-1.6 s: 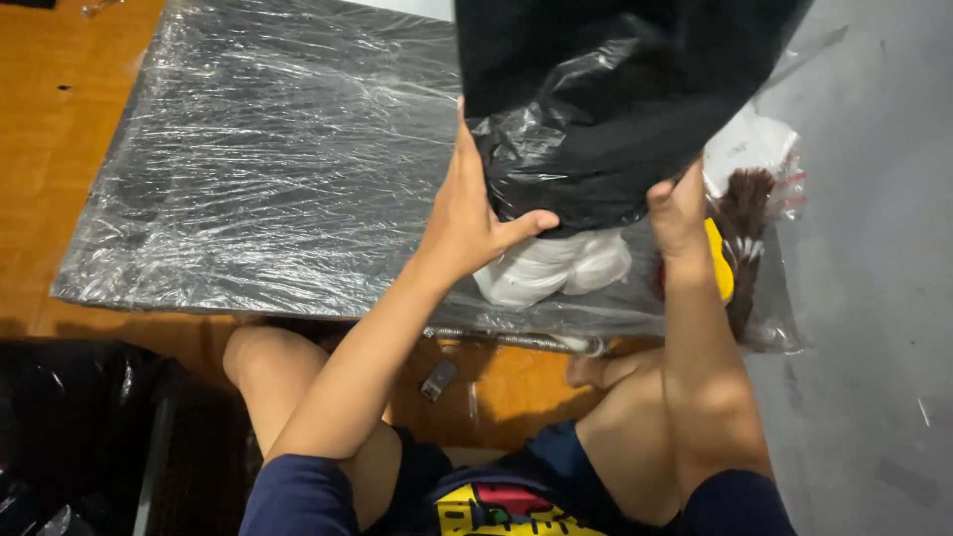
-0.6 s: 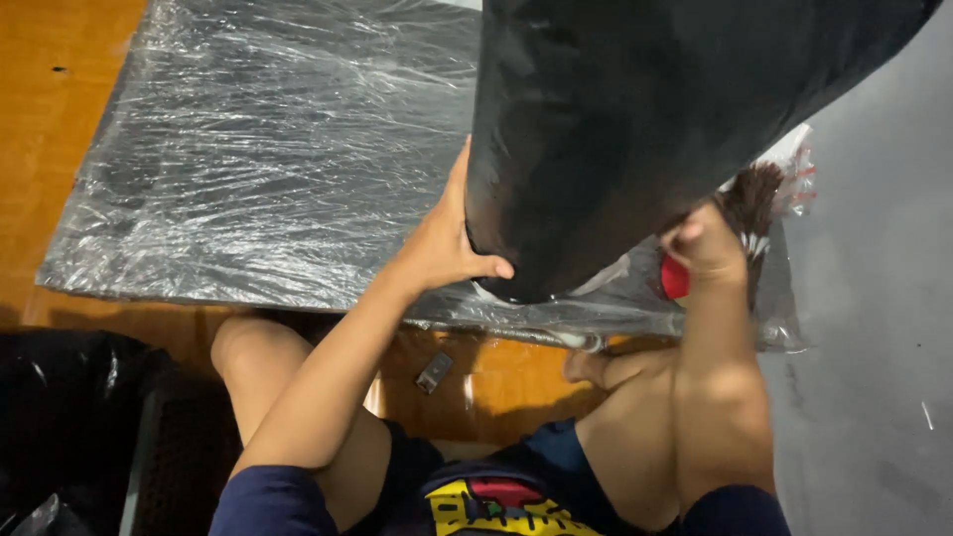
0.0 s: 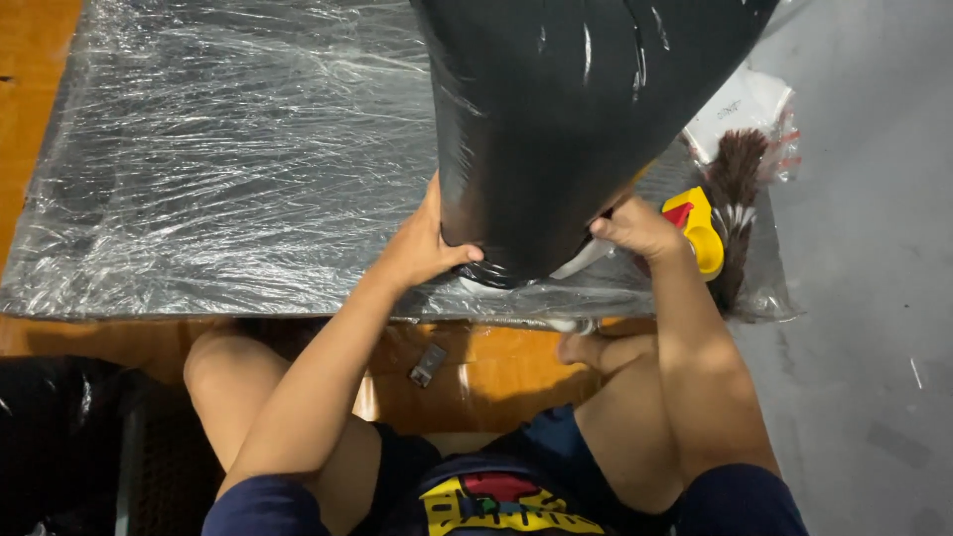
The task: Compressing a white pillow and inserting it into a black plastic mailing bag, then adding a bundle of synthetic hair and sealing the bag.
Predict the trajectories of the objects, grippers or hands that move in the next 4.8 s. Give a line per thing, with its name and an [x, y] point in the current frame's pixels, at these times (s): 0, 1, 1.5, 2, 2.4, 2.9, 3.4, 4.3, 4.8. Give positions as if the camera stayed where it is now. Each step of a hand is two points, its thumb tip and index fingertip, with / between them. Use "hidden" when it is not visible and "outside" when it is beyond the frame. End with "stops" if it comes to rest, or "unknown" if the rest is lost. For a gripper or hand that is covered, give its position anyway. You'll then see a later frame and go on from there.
white plastic-wrapped pillow: [581, 262] [515, 245] [507, 249] [517, 254] [513, 260] [507, 249] [476, 246] [495, 237] [473, 232]
black plastic mailing bag: [566, 127] [497, 105] [491, 107] [493, 112] [495, 115] [489, 117] [465, 115] [491, 110] [458, 105]
left hand: [491, 260]/[445, 159] [463, 204]/[438, 167] [452, 190]/[456, 186] [477, 225]/[464, 215] [488, 238]/[466, 220] [508, 257]/[446, 199] [455, 233]/[405, 189] [427, 279]/[394, 190] [460, 241]/[423, 190]
right hand: [583, 232]/[581, 186] [546, 191]/[560, 157] [548, 205]/[546, 203] [559, 207]/[562, 197] [557, 206]/[560, 201] [549, 207]/[552, 197] [532, 218]/[561, 165] [518, 212]/[549, 167] [497, 212]/[520, 181]

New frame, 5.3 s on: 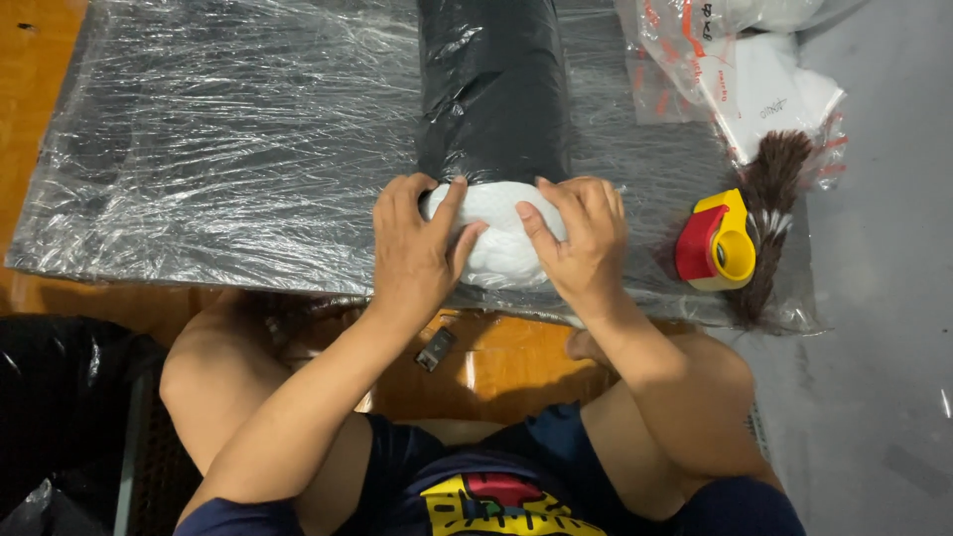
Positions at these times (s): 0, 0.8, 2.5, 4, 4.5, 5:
white plastic-wrapped pillow: [499, 231] [486, 233] [459, 211] hidden hidden [432, 208]
black plastic mailing bag: [491, 89] [479, 91] [497, 113] hidden hidden [528, 138]
black plastic mailing bag: hidden hidden hidden [686, 453] [710, 454] [760, 476]
left hand: [482, 224]/[462, 182] [445, 206]/[426, 190] [477, 228]/[396, 159] unknown
right hand: [520, 208]/[539, 189] [524, 211]/[566, 158] [498, 233]/[532, 177] [671, 473]/[672, 478] [712, 492]/[714, 488] outside

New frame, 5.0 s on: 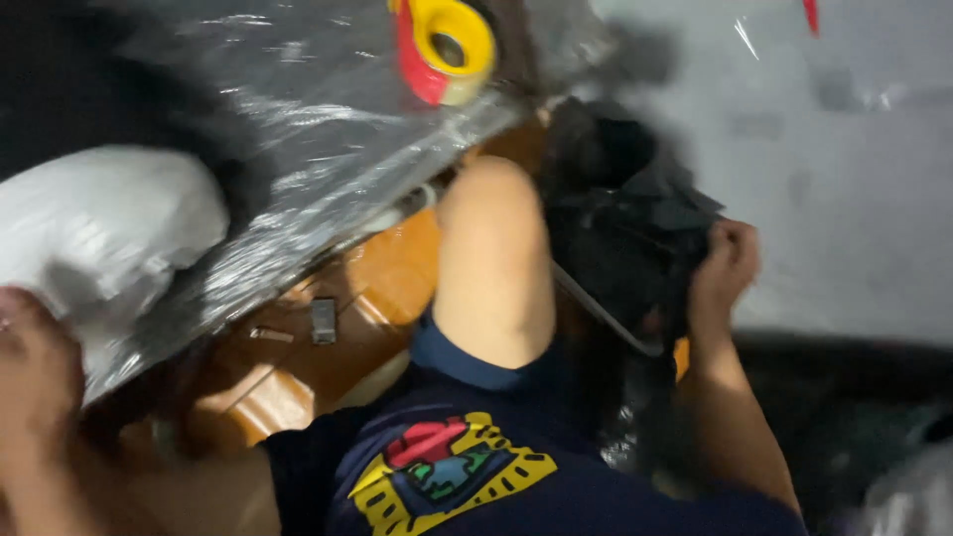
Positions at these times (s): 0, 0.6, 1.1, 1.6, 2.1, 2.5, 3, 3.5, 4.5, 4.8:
white plastic-wrapped pillow: [104, 238] outside outside outside outside outside outside outside [159, 229] [136, 220]
black plastic mailing bag: [97, 82] outside outside outside outside outside outside outside [37, 173] [25, 171]
black plastic mailing bag: [633, 231] [353, 198] [265, 405] [390, 324] [255, 339] [199, 359] [255, 317] [284, 350] [288, 315] [294, 299]
left hand: [8, 288]/[32, 323] [209, 380]/[146, 284] [150, 408]/[166, 400] [246, 373]/[275, 325] [67, 340]/[78, 323] [33, 336]/[62, 329] [59, 332]/[89, 322] [138, 367]/[149, 361] [142, 314]/[150, 334] [151, 327]/[153, 335]
right hand: [719, 233]/[716, 235] [419, 338]/[417, 324] [209, 307]/[207, 291] [378, 154]/[393, 171] [259, 229]/[263, 196] [219, 285]/[209, 275] [257, 204]/[269, 199] [326, 237]/[328, 230] [305, 176]/[310, 183] [273, 155]/[262, 165]

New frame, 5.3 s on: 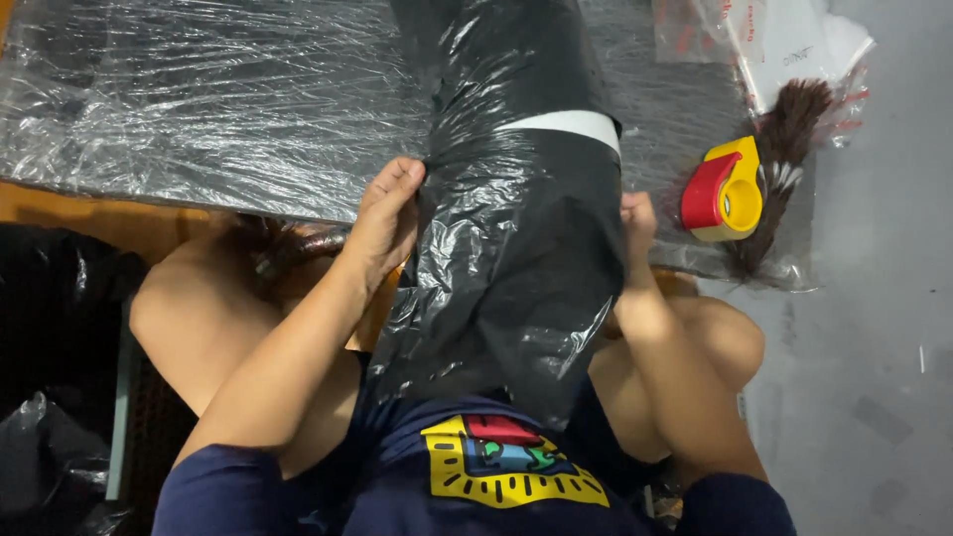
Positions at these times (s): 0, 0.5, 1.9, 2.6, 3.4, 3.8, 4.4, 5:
white plastic-wrapped pillow: [573, 125] [572, 135] [484, 85] [486, 115] [504, 109] [511, 111] [517, 106] hidden
black plastic mailing bag: [509, 60] [509, 64] [468, 25] [457, 33] [458, 35] [461, 34] [459, 35] [455, 29]
black plastic mailing bag: [509, 268] [507, 270] [469, 207] [475, 224] [478, 239] [478, 238] [491, 233] [499, 227]
left hand: [419, 168]/[420, 178] [424, 165]/[429, 177] [374, 122]/[370, 132] [446, 144]/[442, 141] [456, 121]/[444, 120] [462, 122]/[448, 120] [473, 112]/[460, 114] [455, 88]/[443, 98]
right hand: [624, 151]/[594, 153] [624, 189]/[606, 193] [573, 114]/[565, 144] [552, 121]/[545, 143] [575, 129]/[567, 145] [571, 139]/[575, 134] [572, 129]/[571, 125] [556, 109]/[568, 126]

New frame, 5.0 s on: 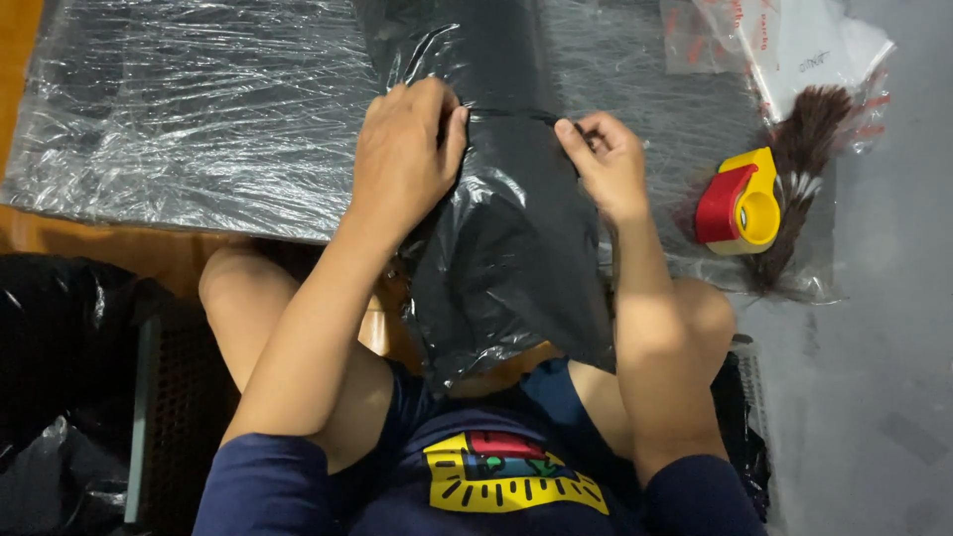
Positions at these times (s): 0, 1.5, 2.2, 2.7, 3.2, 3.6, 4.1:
black plastic mailing bag: [459, 52] [572, 75] [512, 97] [498, 98] stops
black plastic mailing bag: [506, 246] [464, 304] [416, 321] [408, 323] stops
left hand: [460, 111]/[447, 120] [504, 173]/[514, 118] [444, 149]/[457, 138] [441, 145]/[435, 145] [447, 161]/[440, 163] [458, 174]/[449, 178] [458, 156]/[450, 147]
right hand: [563, 125]/[575, 141] [515, 159]/[518, 151] [502, 240]/[517, 231] [520, 219]/[531, 216] [493, 237]/[510, 222] [467, 245]/[501, 218] [491, 213]/[493, 211]

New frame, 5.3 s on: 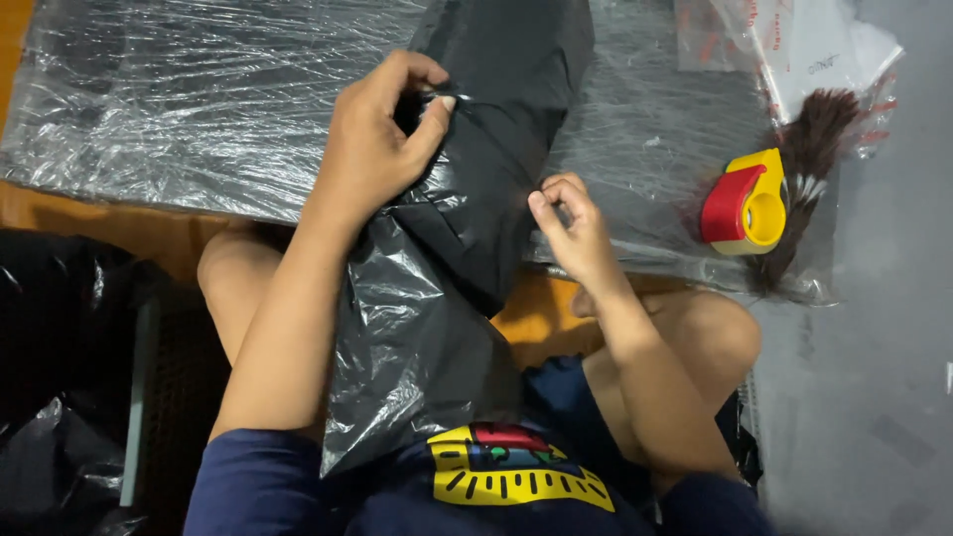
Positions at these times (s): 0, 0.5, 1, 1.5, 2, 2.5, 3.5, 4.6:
black plastic mailing bag: [514, 57] [507, 48] [512, 61] [507, 65] [509, 50] [511, 91] [517, 194] hidden
black plastic mailing bag: [435, 290] [485, 303] [498, 313] [502, 315] [517, 319] [571, 59] [579, 40] [644, 71]
left hand: [443, 99]/[441, 84] [432, 91]/[409, 109] [425, 125]/[410, 141] [424, 119]/[410, 137] [417, 125]/[410, 162] [409, 52]/[425, 89] [432, 80]/[435, 104] [444, 136]/[427, 96]
right hand: [535, 197]/[544, 214] [578, 152]/[577, 170] [583, 206]/[585, 202] [583, 153]/[579, 155] [596, 147]/[566, 168] [684, 111]/[660, 126] [661, 144]/[654, 160] [658, 161]/[634, 144]

